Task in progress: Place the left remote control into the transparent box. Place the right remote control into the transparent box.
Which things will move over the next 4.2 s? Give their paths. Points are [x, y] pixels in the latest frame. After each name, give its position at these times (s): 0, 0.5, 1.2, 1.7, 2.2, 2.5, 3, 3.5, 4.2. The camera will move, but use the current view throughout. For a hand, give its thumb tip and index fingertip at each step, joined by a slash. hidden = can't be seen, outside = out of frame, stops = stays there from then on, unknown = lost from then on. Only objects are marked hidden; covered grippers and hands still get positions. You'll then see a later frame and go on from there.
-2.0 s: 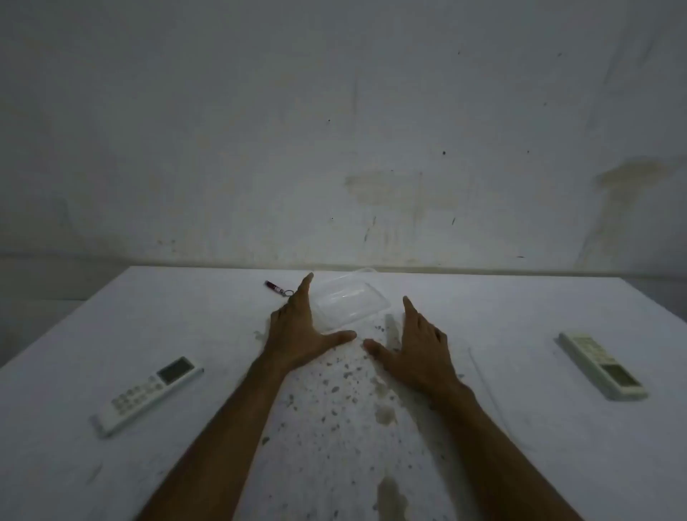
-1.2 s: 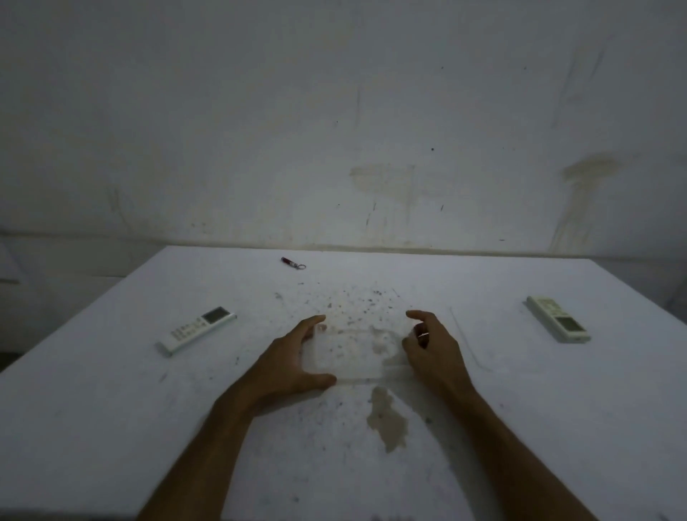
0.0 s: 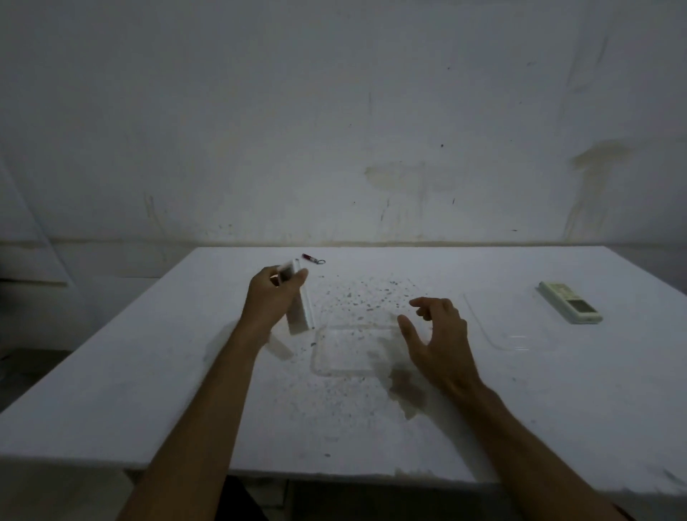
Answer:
white remote control: [297, 298] [379, 308] [394, 307] [377, 350] [384, 355] stops
left hand: [304, 271]/[290, 271] [355, 274]/[362, 290] [364, 325]/[339, 285] [361, 370]/[338, 313] [359, 371]/[336, 313] [359, 371]/[335, 313] [445, 330]/[438, 310] [529, 329]/[509, 306] [532, 321]/[512, 299]
right hand: [400, 319]/[411, 303] [410, 306]/[412, 285] [386, 295]/[378, 286] [370, 342]/[364, 334] [378, 343]/[366, 338] [376, 346]/[357, 346] [475, 359]/[482, 333] [563, 355]/[608, 332] [579, 305]/[595, 305]

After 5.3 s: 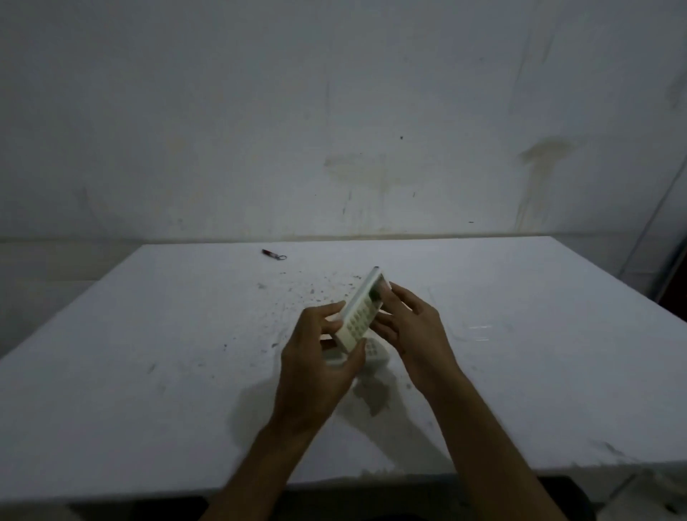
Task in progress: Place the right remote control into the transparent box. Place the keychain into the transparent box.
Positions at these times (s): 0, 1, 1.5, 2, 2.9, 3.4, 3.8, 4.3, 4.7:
transparent plastic box: [346, 352] [333, 350] [333, 348] [329, 348] [338, 348] stops
cream remote control: [362, 309] [346, 319] [345, 332] [337, 334] [350, 334] [345, 332] stops
red keychain: [273, 255] [273, 255] [273, 255] [273, 255] [273, 255] [273, 255] [271, 254] [291, 264] [297, 273]
left hand: [371, 345]/[343, 314] [332, 373]/[305, 305] [334, 374]/[313, 352] [327, 375]/[304, 314] [311, 372]/[303, 295] [280, 255]/[271, 255] [274, 247]/[259, 256] [292, 261]/[289, 267] [291, 271]/[297, 275]
right hand: [382, 287]/[375, 282] [330, 327]/[324, 301] [335, 334]/[326, 320] [311, 354]/[315, 339] [315, 324]/[302, 320] [322, 292]/[322, 273] [323, 290]/[322, 267] [331, 272]/[327, 272] [331, 277]/[327, 269]

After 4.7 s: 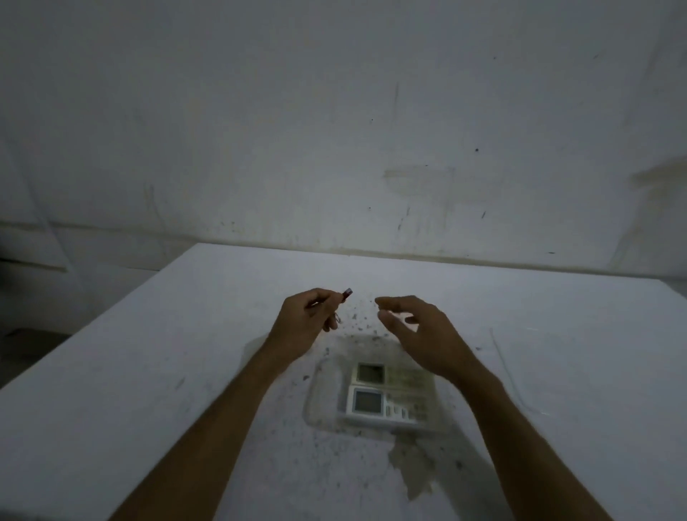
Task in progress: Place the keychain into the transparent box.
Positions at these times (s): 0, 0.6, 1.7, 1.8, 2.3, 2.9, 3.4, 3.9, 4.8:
red keychain: [342, 299] [354, 332] [357, 335] [357, 339] [362, 327] [339, 396] [339, 395] [337, 389] [335, 388]
left hand: [337, 296]/[343, 302] [349, 334]/[354, 325] [344, 323]/[360, 310] [344, 328]/[358, 311] [343, 333]/[349, 318] [337, 433]/[338, 347] [336, 418]/[337, 341] [336, 418]/[337, 340] [341, 416]/[342, 338]
right hand: [381, 311]/[377, 298] [367, 332]/[366, 322] [346, 338]/[354, 310] [350, 336]/[356, 324] [363, 332]/[355, 322] [335, 387]/[336, 387] [326, 380]/[332, 370] [334, 376]/[335, 362] [336, 383]/[348, 365]

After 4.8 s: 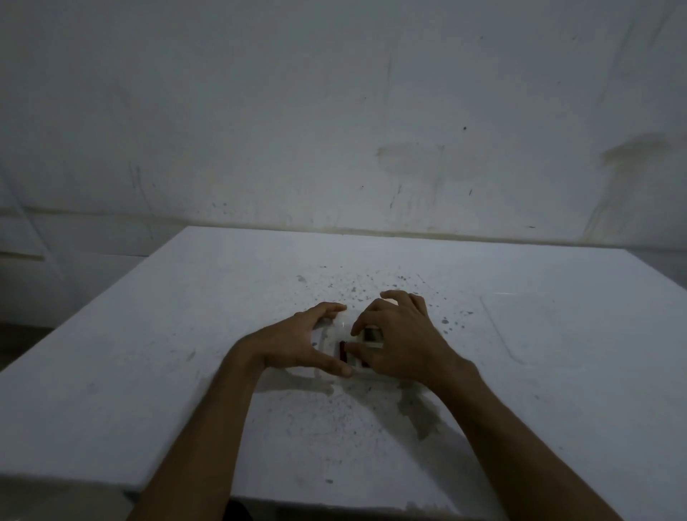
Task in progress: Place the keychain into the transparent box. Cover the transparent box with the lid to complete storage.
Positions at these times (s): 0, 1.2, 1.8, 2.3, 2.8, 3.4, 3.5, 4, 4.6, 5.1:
transparent plastic box: [376, 348] [380, 348] [380, 348] [380, 348] [380, 348] [380, 348] [380, 348] [383, 340] stops
transparent plastic lid: [529, 329] [543, 339] [462, 333] [392, 354] [375, 339] [379, 333] [379, 331] [383, 329] stops
left hand: [352, 372]/[346, 306] [509, 382]/[486, 355] [423, 279]/[392, 273] [354, 338]/[350, 338] [335, 314]/[324, 319] [334, 307]/[335, 302] [336, 307]/[342, 298] [411, 334]/[393, 299] [415, 355]/[391, 302] [417, 352]/[389, 301]
right hand: [346, 344]/[353, 330] [507, 338]/[546, 332] [446, 355]/[479, 314] [445, 340]/[454, 314] [417, 311]/[421, 295] [431, 315]/[430, 301] [432, 316]/[432, 303] [429, 316]/[432, 306] [417, 310]/[421, 319] [429, 323]/[431, 318]

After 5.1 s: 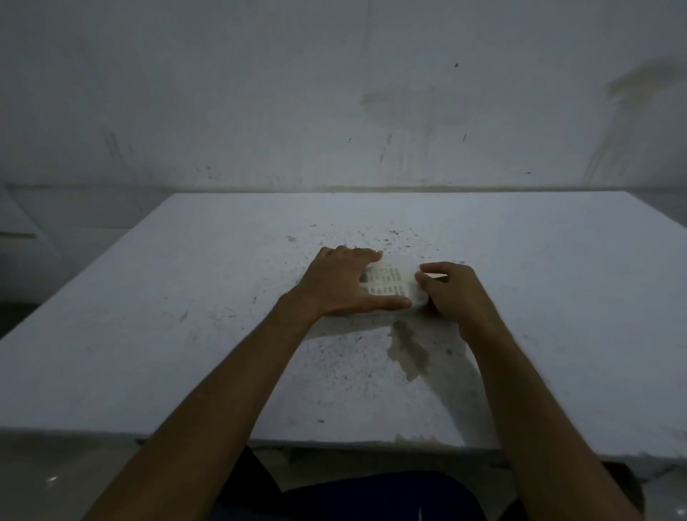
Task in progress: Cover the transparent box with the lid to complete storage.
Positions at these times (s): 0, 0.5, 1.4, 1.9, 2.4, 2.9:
transparent plastic box: [371, 289] [374, 283] [374, 294] [370, 296] [374, 294] [410, 205]
white remote control: [379, 291] [379, 291] [379, 291] [379, 291] [381, 302] [420, 207]
cream remote control: [378, 275] [378, 275] [378, 275] [378, 275] [377, 281] [411, 201]
transparent plastic lid: [374, 283] [374, 277] [375, 284] [370, 287] [373, 289] [406, 207]
left hand: [404, 300]/[378, 254] [400, 297]/[375, 252] [402, 293]/[384, 255] [374, 262]/[339, 251] [368, 340]/[350, 262] [398, 226]/[369, 199]
right hand: [418, 272]/[421, 268] [407, 252]/[415, 266] [419, 275]/[422, 263] [416, 274]/[414, 258] [427, 271]/[423, 263] [474, 229]/[464, 241]

